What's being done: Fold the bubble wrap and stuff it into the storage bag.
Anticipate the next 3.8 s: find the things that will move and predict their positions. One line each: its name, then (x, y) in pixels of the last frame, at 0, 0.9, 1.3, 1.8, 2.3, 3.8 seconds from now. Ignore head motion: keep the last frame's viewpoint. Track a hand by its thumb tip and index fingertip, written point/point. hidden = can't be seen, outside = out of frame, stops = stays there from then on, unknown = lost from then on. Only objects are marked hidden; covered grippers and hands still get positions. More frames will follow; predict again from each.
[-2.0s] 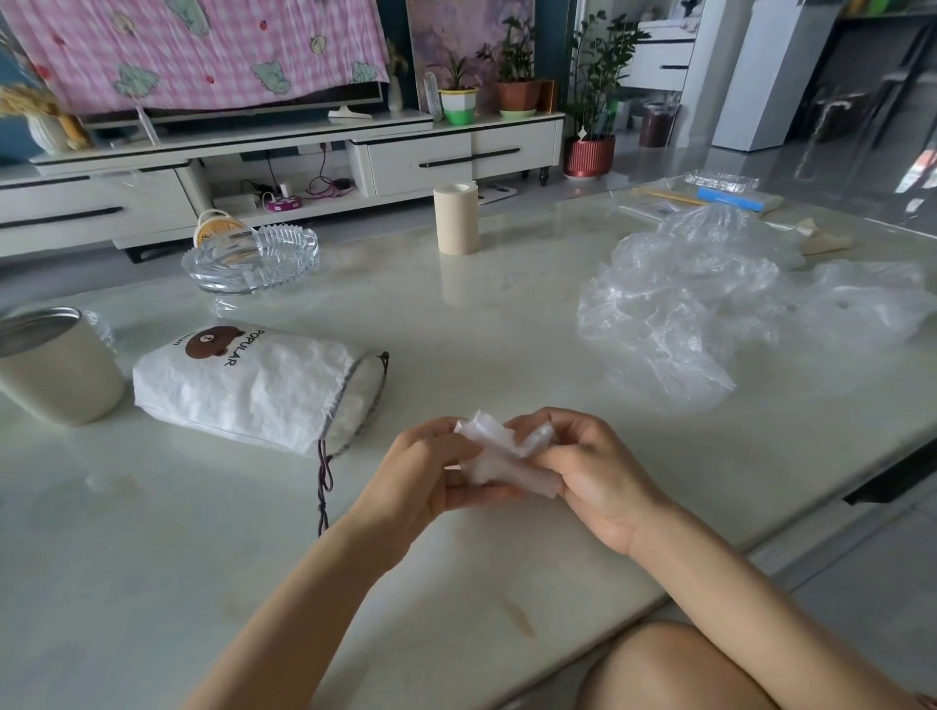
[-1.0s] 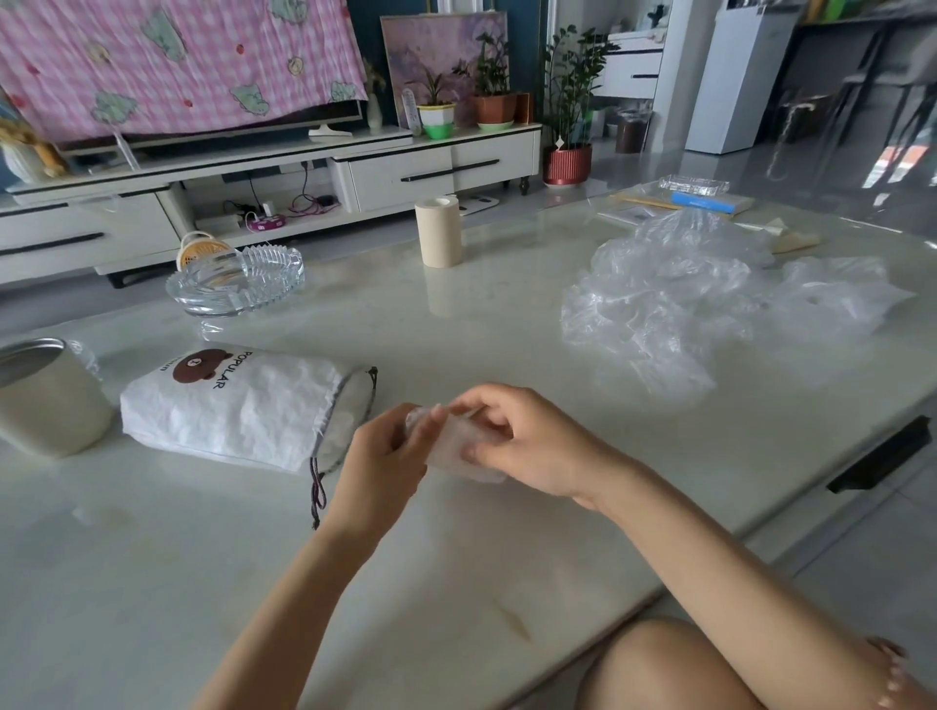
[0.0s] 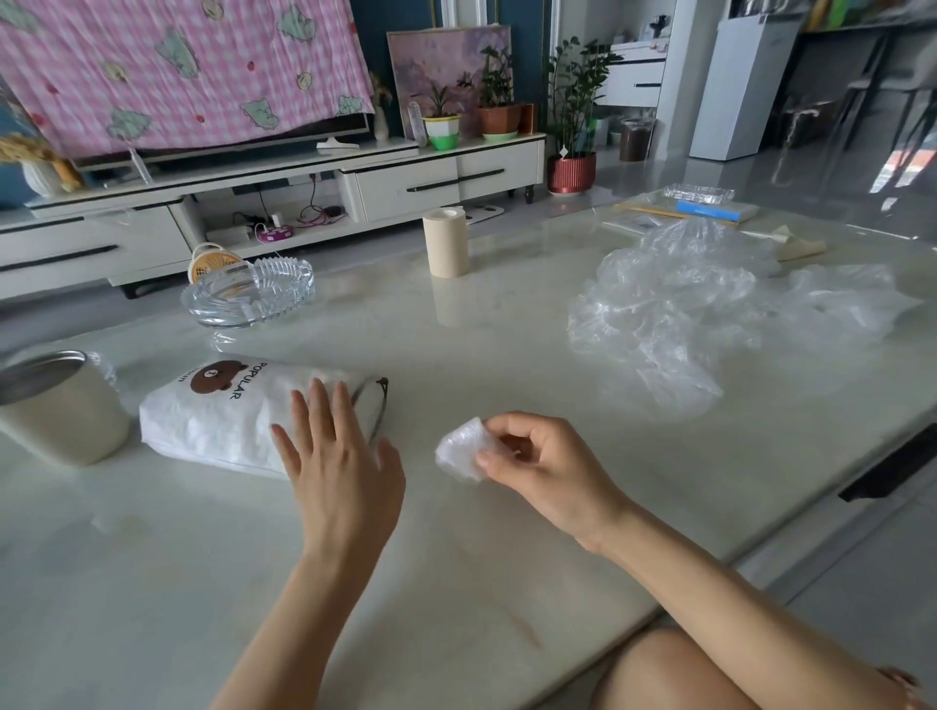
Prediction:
white drawstring storage bag with bear print: (249, 417) (374, 408) (375, 397) (300, 423) stops
clear bubble wrap piece: (467, 449) (462, 409) hidden hidden hidden hidden
clear bubble wrap piece: hidden hidden hidden (662, 373) (530, 428) (564, 540)
left hand: (376, 437)/(340, 388) (449, 422)/(454, 381) (443, 462)/(450, 427) (474, 445)/(456, 414) (475, 414)/(480, 428) (542, 559)/(528, 558)
right hand: (469, 456)/(465, 445) (438, 421)/(465, 383) (492, 436)/(482, 399) (659, 391)/(653, 399) (542, 403)/(534, 338) (578, 641)/(540, 507)

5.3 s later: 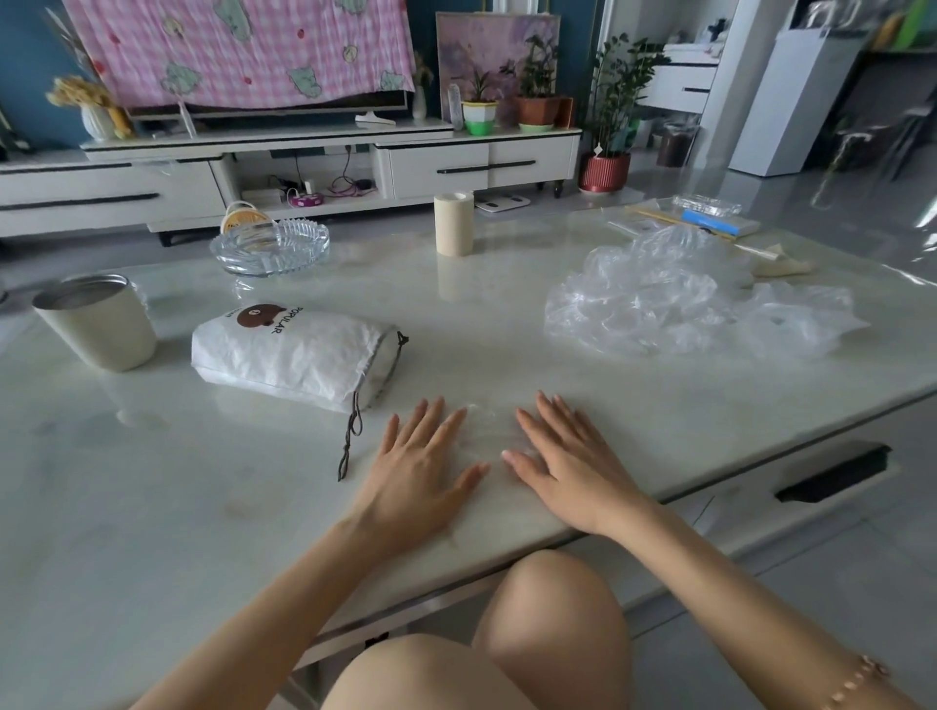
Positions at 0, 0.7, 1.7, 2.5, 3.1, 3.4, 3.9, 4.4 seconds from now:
clear bubble wrap piece: (488, 454) (487, 428) (509, 432) (495, 467) (496, 435) (484, 396) (471, 396) (483, 397)
left hand: (490, 465)/(466, 399) (449, 446)/(454, 444) (441, 420)/(423, 436) (456, 451)/(419, 471) (469, 370)/(469, 363) (469, 331)/(472, 347) (446, 337)/(450, 347) (468, 337)/(486, 349)
right hand: (501, 446)/(514, 397) (524, 458)/(540, 446) (593, 395)/(604, 399) (535, 424)/(546, 418) (470, 377)/(444, 383) (467, 350)/(461, 346) (463, 351)/(445, 341) (477, 344)/(468, 341)

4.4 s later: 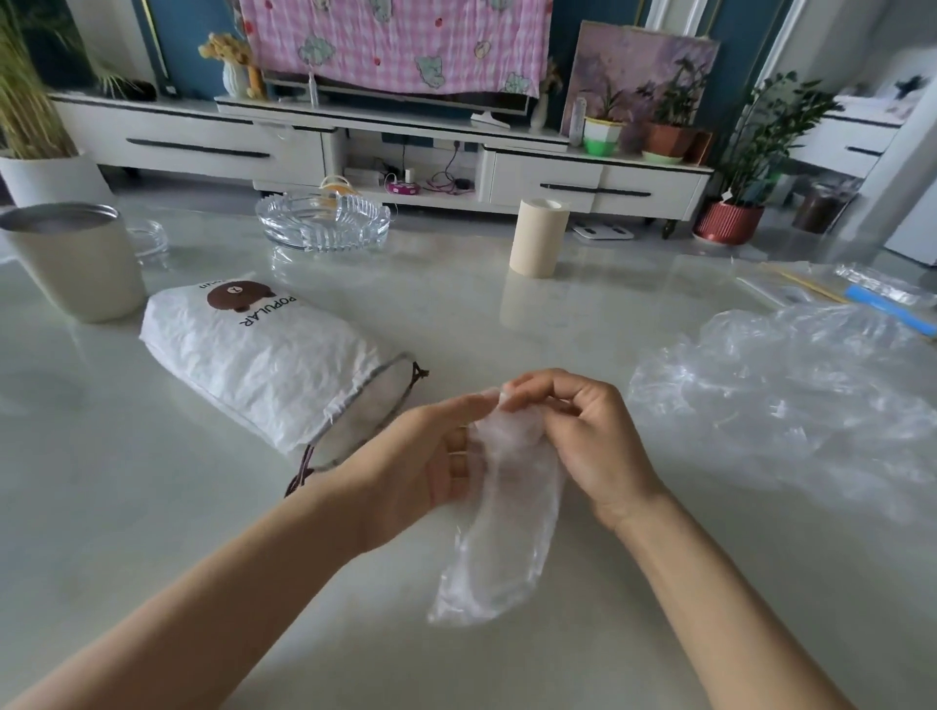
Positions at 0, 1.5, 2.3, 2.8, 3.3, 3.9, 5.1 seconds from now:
white drawstring storage bag with bear print: (271, 363) (271, 363) (271, 363) (271, 363) (233, 346) (395, 365) (305, 346)
clear bubble wrap piece: (502, 505) (493, 422) (486, 428) (467, 449) (486, 422) (508, 420) hidden
left hand: (503, 405)/(528, 428) (471, 414)/(484, 401) (474, 401)/(467, 380) (471, 403)/(489, 410) (365, 390)/(361, 299) (519, 422)/(537, 353) (517, 373)/(457, 334)
right hand: (518, 413)/(501, 411) (486, 424)/(479, 403) (522, 401)/(501, 388) (463, 446)/(460, 444) (481, 425)/(480, 421) (509, 403)/(528, 382) (571, 353)/(568, 358)

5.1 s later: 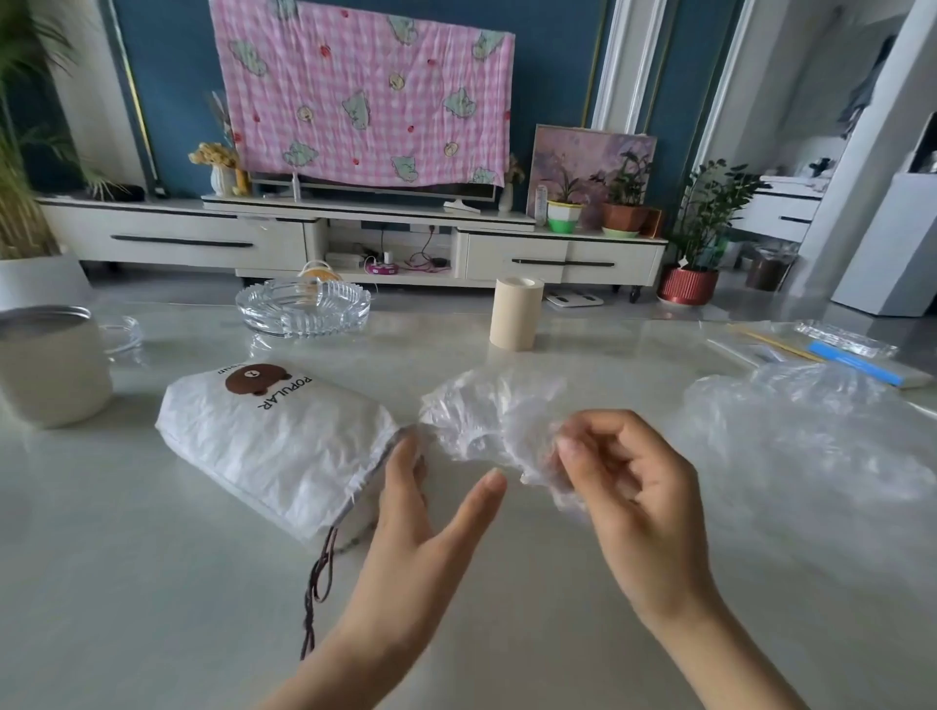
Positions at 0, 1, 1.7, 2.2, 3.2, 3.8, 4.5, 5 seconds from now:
clear bubble wrap piece: (501, 427) (558, 588) (530, 609) (519, 569) (532, 525) (540, 535) (577, 661) (554, 599)
left hand: (508, 462)/(442, 419) (544, 573)/(527, 461) (504, 544)/(494, 496) (530, 552)/(487, 482) (498, 536)/(462, 554) (479, 511)/(447, 515) (543, 570)/(527, 573) (525, 523)/(532, 555)
right hand: (561, 436)/(559, 442) (529, 475)/(544, 505) (505, 511)/(466, 501) (560, 536)/(527, 463) (574, 523)/(575, 544) (619, 486)/(623, 487) (531, 610)/(519, 601) (551, 541)/(565, 541)

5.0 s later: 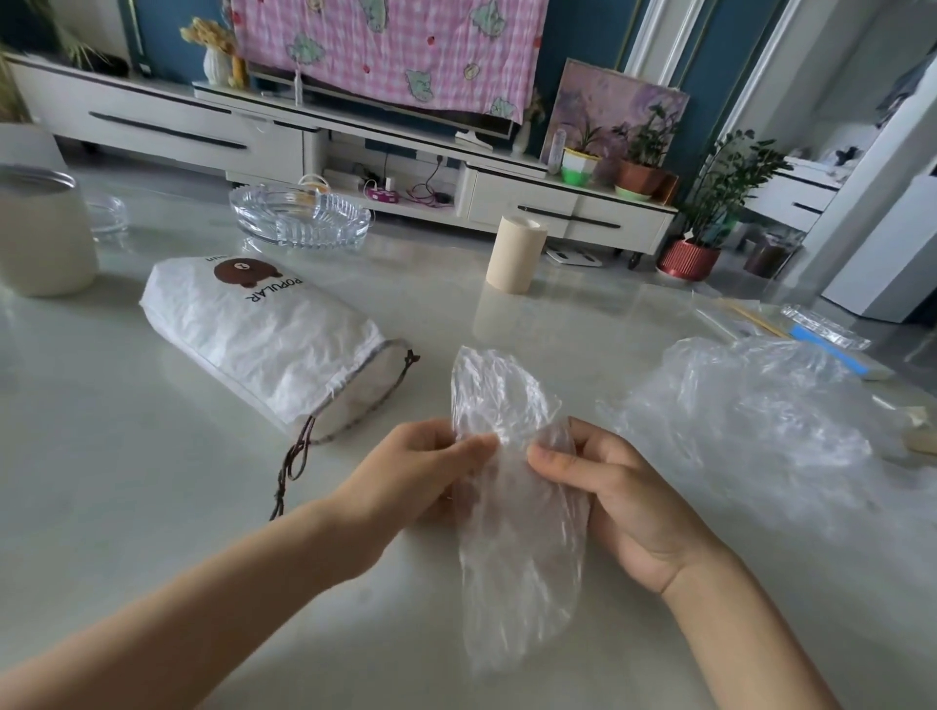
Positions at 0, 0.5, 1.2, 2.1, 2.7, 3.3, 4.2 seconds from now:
white drawstring storage bag with bear print: (269, 341) (269, 341) (269, 341) (269, 341) (269, 341) (269, 341) (451, 391)
clear bubble wrap piece: (515, 505) (459, 509) (449, 440) (489, 485) (479, 469) (496, 436) (544, 466)
left hand: (499, 439)/(501, 469) (459, 418)/(483, 463) (445, 437)/(456, 437) (476, 402)/(451, 460) (457, 477)/(485, 489) (366, 381)/(349, 299) (531, 468)/(565, 399)
right hand: (521, 455)/(533, 457) (500, 454)/(498, 461) (456, 471)/(444, 466) (457, 442)/(468, 443) (470, 459)/(478, 465) (498, 441)/(530, 426) (521, 414)/(551, 408)

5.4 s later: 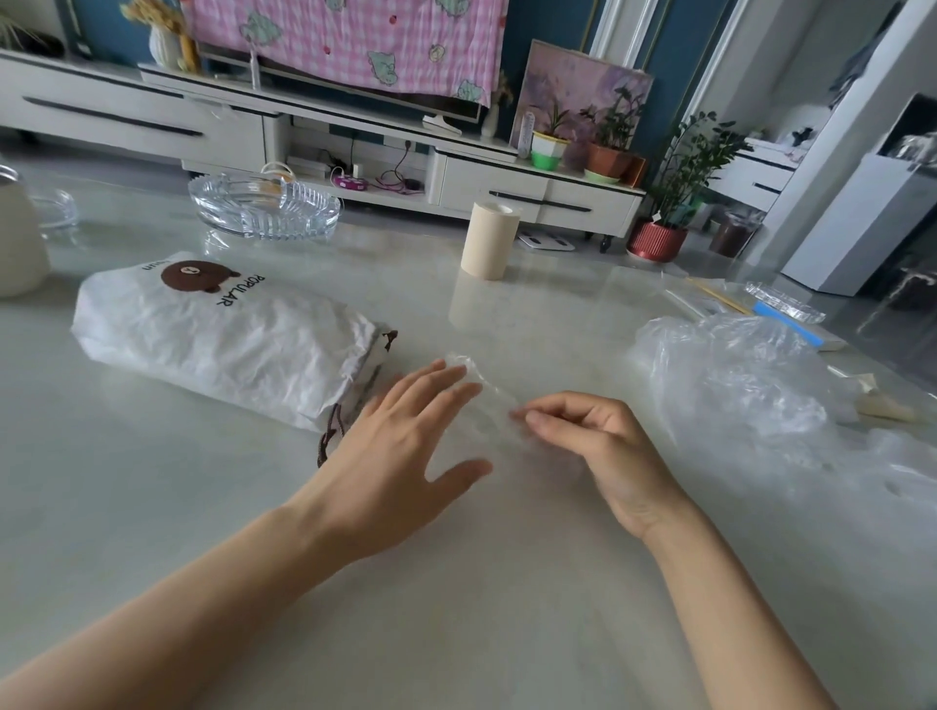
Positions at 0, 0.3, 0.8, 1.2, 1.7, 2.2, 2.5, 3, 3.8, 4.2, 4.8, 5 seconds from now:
clear bubble wrap piece: (505, 425) (525, 416) (522, 446) (500, 454) (496, 431) (491, 454) (508, 466) (534, 557) (473, 498) (497, 529) (454, 478) (436, 470)
left hand: (489, 454)/(475, 381) (484, 474)/(466, 457) (464, 464)/(441, 476) (494, 455)/(473, 441) (463, 432)/(421, 458) (444, 414)/(409, 403) (448, 423)/(434, 410) (481, 461)/(477, 460) (471, 410)/(480, 451) (460, 442)/(483, 464) (439, 443)/(451, 449) (418, 429)/(420, 432)
right hand: (522, 418)/(510, 416) (550, 390)/(539, 394) (562, 396)/(564, 378) (513, 459)/(505, 455) (526, 434)/(524, 451) (540, 404)/(565, 419) (575, 406)/(597, 425) (487, 478)/(453, 447) (494, 455)/(469, 427) (508, 447)/(522, 442) (492, 451)/(495, 370) (442, 494)/(423, 464)

